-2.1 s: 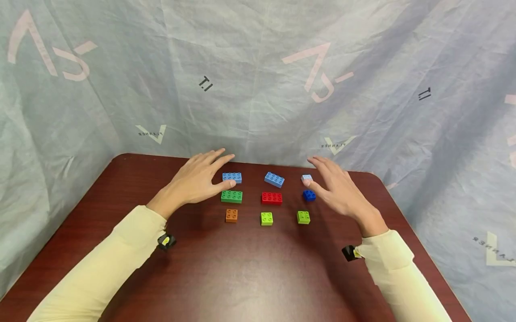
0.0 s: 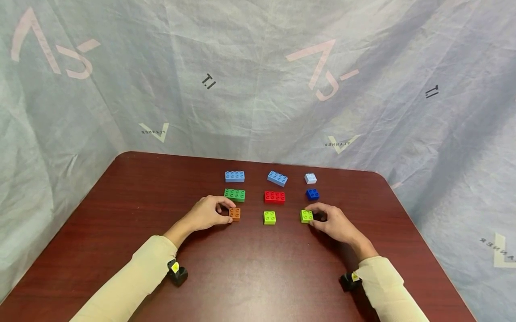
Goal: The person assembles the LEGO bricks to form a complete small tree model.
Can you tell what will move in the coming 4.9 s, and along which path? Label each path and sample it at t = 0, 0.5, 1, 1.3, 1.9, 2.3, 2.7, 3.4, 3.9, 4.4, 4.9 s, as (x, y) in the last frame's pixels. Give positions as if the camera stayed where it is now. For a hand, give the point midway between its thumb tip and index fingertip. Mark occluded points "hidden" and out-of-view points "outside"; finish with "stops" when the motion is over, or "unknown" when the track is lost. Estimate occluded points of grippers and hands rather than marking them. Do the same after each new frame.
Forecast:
orange square LEGO brick: (235, 214) (234, 216) (242, 221) (247, 228) (250, 235) (251, 242) stops
lime green square LEGO brick: (306, 216) (305, 215) (295, 213) (285, 218) (261, 232) (253, 233) stops
left hand: (236, 215) (236, 216) (243, 222) (249, 229) (252, 236) stops
right hand: (310, 217) (309, 215) (299, 214) (289, 219) (264, 232) (256, 234) (256, 235) (255, 234) (256, 234) (257, 235) (265, 222)

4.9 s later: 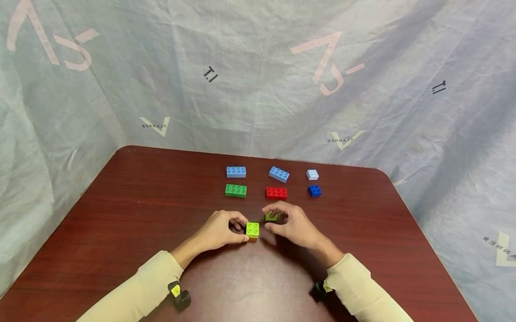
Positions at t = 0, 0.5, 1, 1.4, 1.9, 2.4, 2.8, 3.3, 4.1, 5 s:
lime green square LEGO brick: (271, 216) (271, 216) (271, 213) (270, 213) (266, 218) (257, 223) stops
left hand: (252, 233) (252, 232) (252, 232) (252, 232) (252, 231) (253, 231) (254, 231) (254, 231) (252, 231) (244, 191)
right hand: (267, 219) (277, 210) (275, 214) (275, 212) (271, 219) (261, 225) (260, 225) stops

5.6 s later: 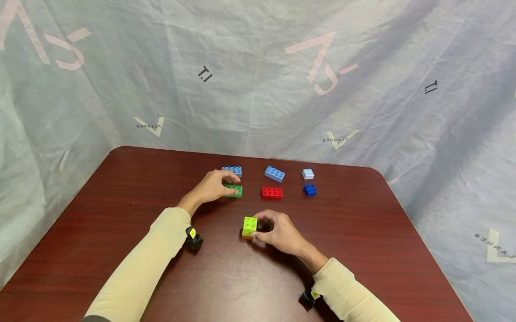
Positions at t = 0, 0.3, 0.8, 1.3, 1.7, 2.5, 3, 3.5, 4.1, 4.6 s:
green rectangular LEGO brick: (232, 191) (231, 191) (232, 191) (238, 208) (239, 214) stops
left hand: (242, 187) (240, 189) (240, 192) (246, 209) (247, 218) stops

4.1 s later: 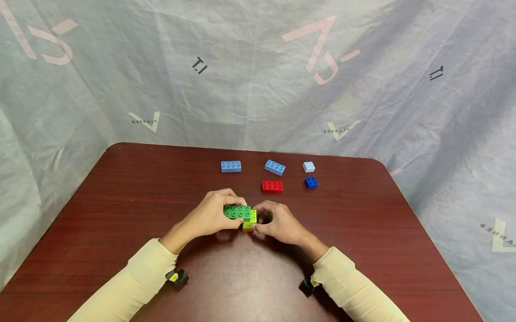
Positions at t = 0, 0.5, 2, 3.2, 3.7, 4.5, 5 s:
red rectangular LEGO brick: (272, 186) (272, 186) (272, 186) (272, 187) (270, 190) (266, 208) (265, 207)
right hand: (254, 220) (254, 220) (280, 185) (273, 186) (271, 191) (266, 209) (263, 208)

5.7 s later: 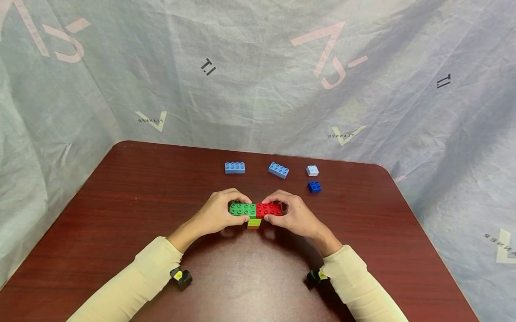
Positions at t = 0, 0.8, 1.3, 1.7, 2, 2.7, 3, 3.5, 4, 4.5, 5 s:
left hand: (253, 212) (252, 212) (244, 211) stops
right hand: (266, 212) (265, 213) (267, 213) (266, 213) (266, 213) (267, 213) (268, 210) (285, 177) (287, 165) (286, 168) (284, 171)

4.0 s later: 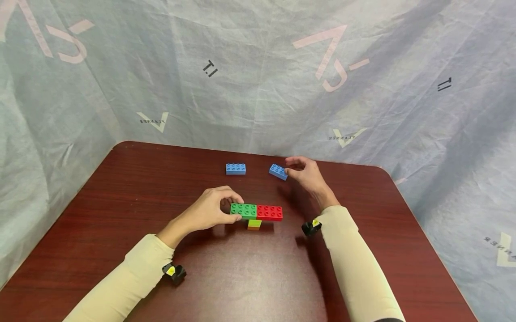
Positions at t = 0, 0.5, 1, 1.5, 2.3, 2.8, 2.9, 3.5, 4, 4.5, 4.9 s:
light blue rectangular LEGO brick: (279, 172) (279, 172) (279, 171) (277, 169) (260, 197) (253, 206) stops
right hand: (288, 166) (287, 169) (285, 173) (284, 171) (268, 199) (260, 208) stops

